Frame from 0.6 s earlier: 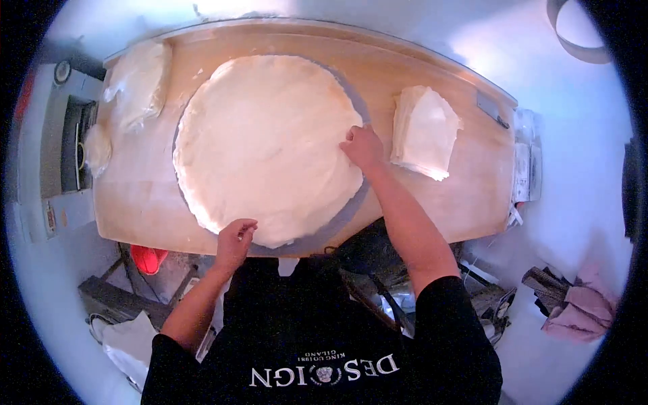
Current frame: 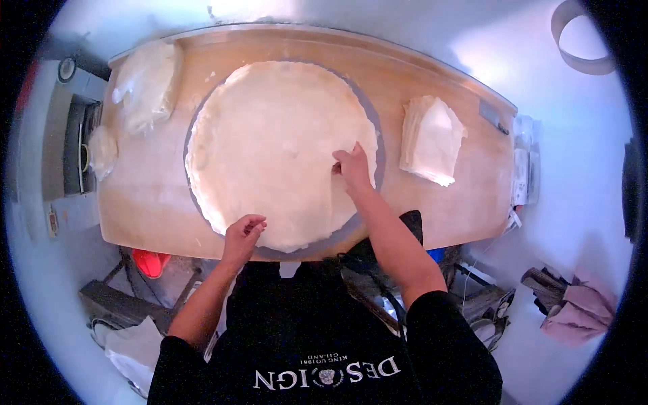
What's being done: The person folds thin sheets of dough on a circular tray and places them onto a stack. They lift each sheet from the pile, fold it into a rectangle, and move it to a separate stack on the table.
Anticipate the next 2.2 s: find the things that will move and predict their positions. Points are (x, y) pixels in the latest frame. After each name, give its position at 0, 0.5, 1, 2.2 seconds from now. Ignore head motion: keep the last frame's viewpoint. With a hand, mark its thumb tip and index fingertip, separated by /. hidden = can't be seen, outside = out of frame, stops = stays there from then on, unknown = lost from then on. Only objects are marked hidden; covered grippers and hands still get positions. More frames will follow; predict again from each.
thin pale dough sheet: (275, 157) (250, 141) (241, 149) (173, 221)
left hand: (261, 225)/(262, 220) (241, 94)/(267, 63) (261, 107)/(281, 113) (110, 160)/(118, 146)
right hand: (334, 153)/(341, 147) (268, 202)/(255, 174) (252, 229)/(241, 208) (254, 331)/(186, 305)

